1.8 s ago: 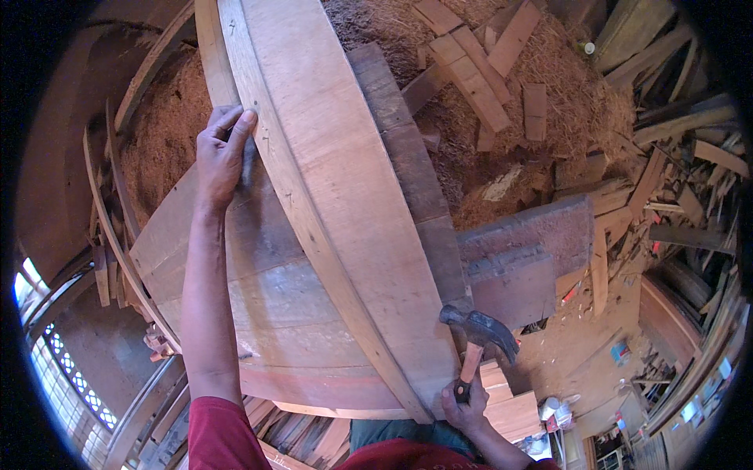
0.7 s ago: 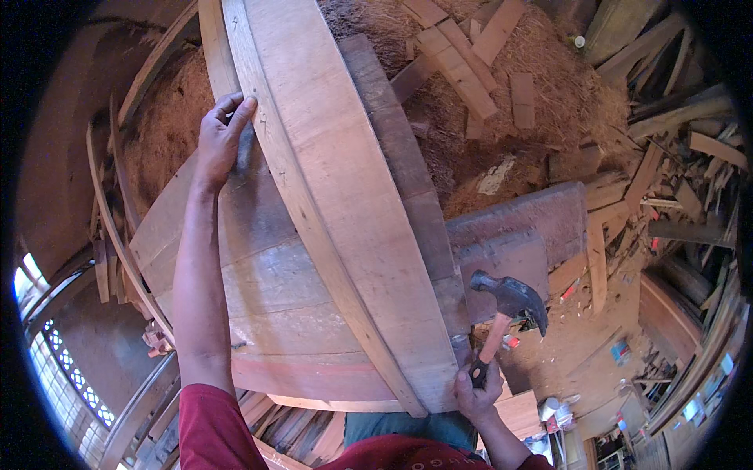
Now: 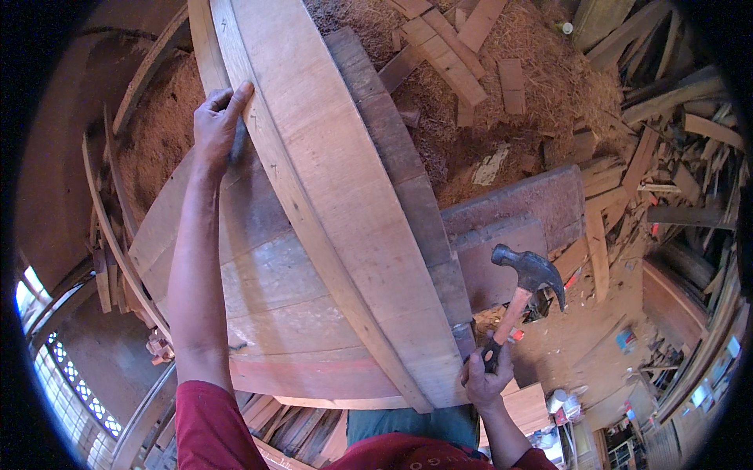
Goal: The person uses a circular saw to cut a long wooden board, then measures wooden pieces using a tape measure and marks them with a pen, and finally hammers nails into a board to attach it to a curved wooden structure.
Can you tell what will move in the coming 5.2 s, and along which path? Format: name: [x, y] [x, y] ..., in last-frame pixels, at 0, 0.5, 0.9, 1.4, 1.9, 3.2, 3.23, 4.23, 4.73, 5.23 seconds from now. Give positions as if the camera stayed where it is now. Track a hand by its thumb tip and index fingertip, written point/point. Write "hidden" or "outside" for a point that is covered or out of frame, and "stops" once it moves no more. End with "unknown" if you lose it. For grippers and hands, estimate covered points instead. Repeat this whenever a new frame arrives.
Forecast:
claw hammer: [518, 302] [527, 302] [557, 306] [578, 358] [562, 387] [560, 392] [559, 392] [542, 342] [513, 299] [489, 276]
left hand: [249, 88]/[248, 99] [249, 86]/[247, 96] [238, 79]/[235, 77] [226, 80]/[223, 56] [222, 68]/[217, 40] [230, 51]/[228, 63] [232, 53]/[228, 64] [251, 70]/[252, 84] [251, 80]/[248, 94] [255, 80]/[250, 97]
right hand: [473, 354]/[487, 335] [479, 350]/[494, 330] [499, 352]/[509, 335] [522, 376]/[532, 359] [512, 394]/[521, 379] [512, 395]/[522, 380] [513, 395]/[522, 380] [488, 374]/[500, 358] [470, 347]/[485, 331] [455, 332]/[475, 306]

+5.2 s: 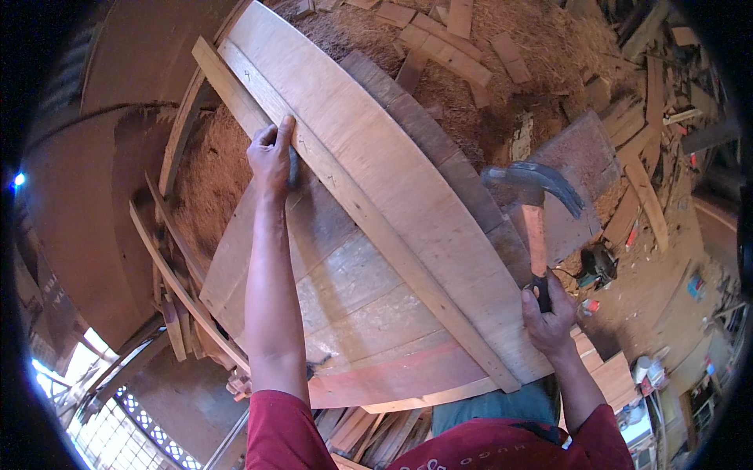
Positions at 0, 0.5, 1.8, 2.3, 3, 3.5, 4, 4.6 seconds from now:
claw hammer: [535, 229] [424, 240] [354, 292] [348, 321] stops
blue circular saw: [597, 267] [597, 267] [597, 267] [597, 267] [597, 267] [600, 266] [626, 318] [573, 382]
left hand: [288, 120]/[288, 136] [294, 117]/[287, 139] [289, 113]/[287, 120] [264, 110]/[262, 111] [329, 253]/[312, 236] [315, 245]/[304, 228] [354, 251]/[337, 234] [459, 352]/[449, 336]
right hand: [522, 295]/[535, 267] [465, 285]/[468, 251] [386, 338]/[390, 316] [468, 438]/[458, 427] [577, 269]/[580, 264] [579, 264]/[585, 255] [631, 336]/[633, 330] [571, 414]/[577, 403]

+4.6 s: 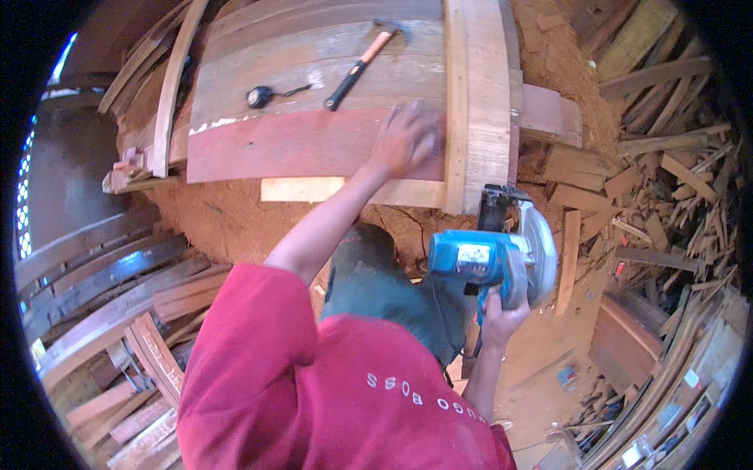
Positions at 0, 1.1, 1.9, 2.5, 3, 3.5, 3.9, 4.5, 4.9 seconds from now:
blue circular saw: [500, 256] [479, 241] [486, 213] [490, 194] [492, 174] [492, 158] [494, 139] [497, 119] [494, 104]
left hand: [425, 137]/[428, 116] [324, 192]/[348, 169] [327, 195]/[351, 171] [330, 196]/[354, 172] [333, 196]/[355, 171] [334, 196]/[355, 172] [333, 195]/[355, 172] [361, 198]/[362, 159] [405, 150]/[398, 95]
right hand: [493, 291]/[502, 279] [468, 272]/[476, 254] [475, 242]/[480, 228] [480, 218]/[485, 202] [482, 197]/[487, 180] [483, 179]/[486, 162] [486, 158]/[488, 143] [487, 130]/[489, 119] [486, 115]/[487, 106]

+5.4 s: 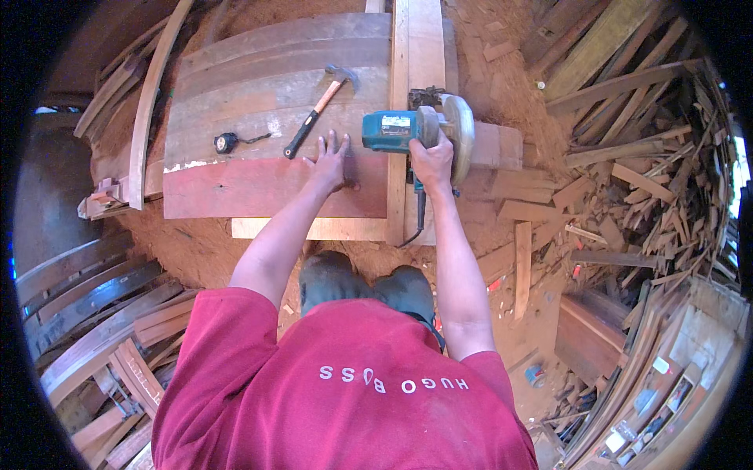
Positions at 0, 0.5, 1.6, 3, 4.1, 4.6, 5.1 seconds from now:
blue circular saw: [422, 129] [424, 114] [424, 83] [423, 132] [422, 80] [421, 64] [422, 53]
right hand: [414, 138]/[418, 129] [417, 122]/[419, 116] [417, 85]/[418, 83] [411, 145]/[417, 133] [415, 87]/[416, 81] [416, 69]/[416, 66] [416, 57]/[416, 56]

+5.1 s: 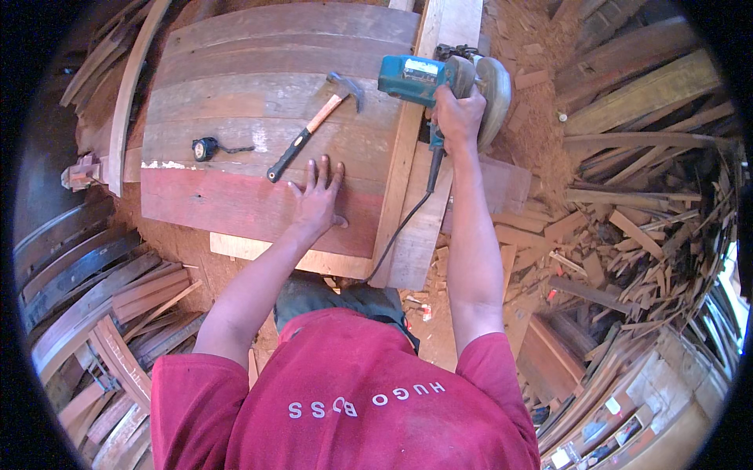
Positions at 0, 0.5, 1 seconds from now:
blue circular saw: [449, 83] [452, 70] [453, 58]
right hand: [441, 87]/[442, 84] [447, 69]/[446, 71] [449, 55]/[450, 57]

